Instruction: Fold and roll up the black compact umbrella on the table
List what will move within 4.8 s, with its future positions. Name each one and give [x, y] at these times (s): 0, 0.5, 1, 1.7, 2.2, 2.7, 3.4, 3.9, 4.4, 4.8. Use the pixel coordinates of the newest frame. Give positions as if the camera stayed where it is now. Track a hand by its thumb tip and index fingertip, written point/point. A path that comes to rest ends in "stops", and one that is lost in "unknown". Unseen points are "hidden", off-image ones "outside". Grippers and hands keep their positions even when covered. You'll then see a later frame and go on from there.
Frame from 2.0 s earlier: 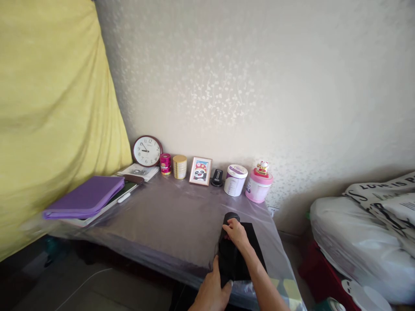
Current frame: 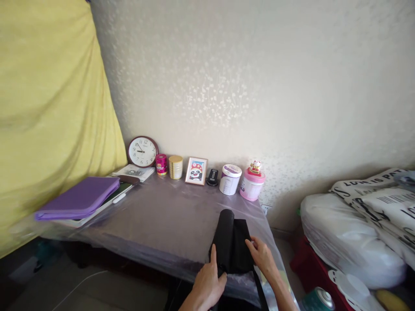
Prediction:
right hand: [247, 239]/[246, 240] [223, 225]/[223, 223] [216, 229]/[215, 231] [218, 238]/[212, 238] [219, 214]/[216, 216] [249, 230]/[244, 236] [241, 237]/[240, 238] [223, 223]/[223, 222] [213, 228]/[212, 231] [214, 229]/[211, 233]

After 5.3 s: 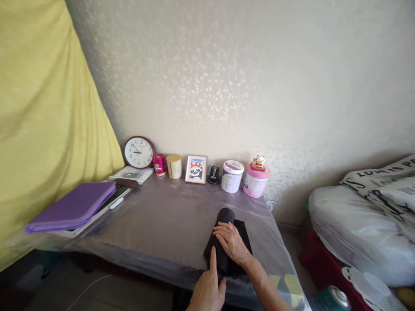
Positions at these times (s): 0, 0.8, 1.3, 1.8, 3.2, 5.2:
black compact umbrella: [224, 244] [227, 245] [226, 243] [220, 242] [220, 241] [231, 251]
left hand: [222, 279]/[212, 249] [224, 276]/[210, 249] [225, 277]/[210, 250] [222, 277]/[209, 248] [218, 279]/[210, 248] [226, 279]/[217, 261]
right hand: [219, 235]/[213, 236] [251, 231]/[246, 236] [238, 237]/[237, 235] [219, 230]/[220, 228] [217, 233]/[211, 232] [253, 252]/[248, 248]

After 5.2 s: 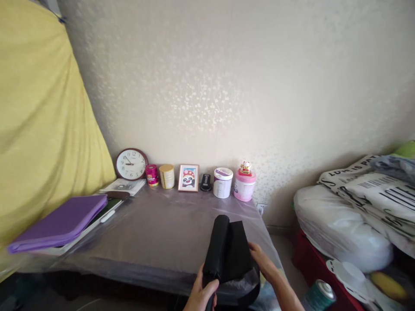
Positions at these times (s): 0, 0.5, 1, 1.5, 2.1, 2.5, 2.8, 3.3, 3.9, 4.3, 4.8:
right hand: [242, 249]/[238, 247] [240, 235]/[240, 237] [215, 227]/[215, 225] [210, 230]/[210, 232] [208, 244]/[203, 246] [215, 222]/[210, 224] [226, 212]/[224, 214] [242, 236]/[240, 241] [229, 235]/[229, 231] [212, 234]/[212, 231] [208, 237]/[206, 238]

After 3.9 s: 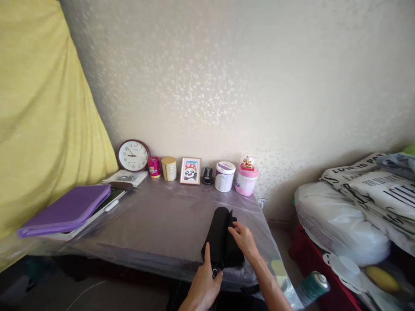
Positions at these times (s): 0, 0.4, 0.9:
right hand: [231, 227]/[231, 224] [214, 226]/[214, 223] [210, 229]/[208, 230]

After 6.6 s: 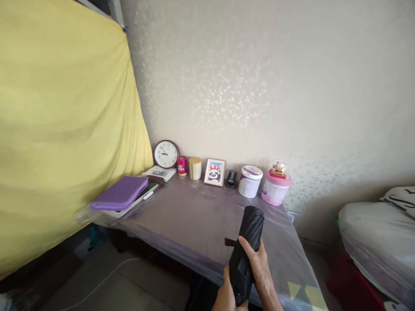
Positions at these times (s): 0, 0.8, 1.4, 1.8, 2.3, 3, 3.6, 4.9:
left hand: [249, 305]/[233, 266] [244, 306]/[228, 261] [246, 289]/[234, 253] [243, 277]/[233, 241] [240, 279]/[237, 247] [240, 281]/[241, 256] [234, 292]/[227, 251] [227, 280]/[229, 251]
right hand: [242, 237]/[247, 234] [243, 240]/[242, 238] [242, 239]/[246, 237] [241, 240]/[253, 229] [249, 247]/[245, 245] [248, 244]/[245, 247] [251, 236]/[249, 236] [281, 259]/[274, 255]

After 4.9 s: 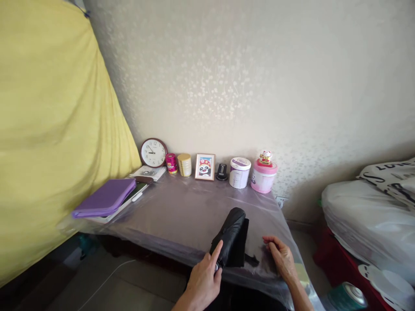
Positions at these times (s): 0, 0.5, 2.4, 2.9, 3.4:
black compact umbrella: [231, 238] [220, 231] [237, 226] [241, 228] [250, 242]
left hand: [219, 269]/[220, 241] [204, 260]/[203, 231] [217, 258]/[214, 267] [227, 260]/[228, 241] [232, 262]/[230, 241]

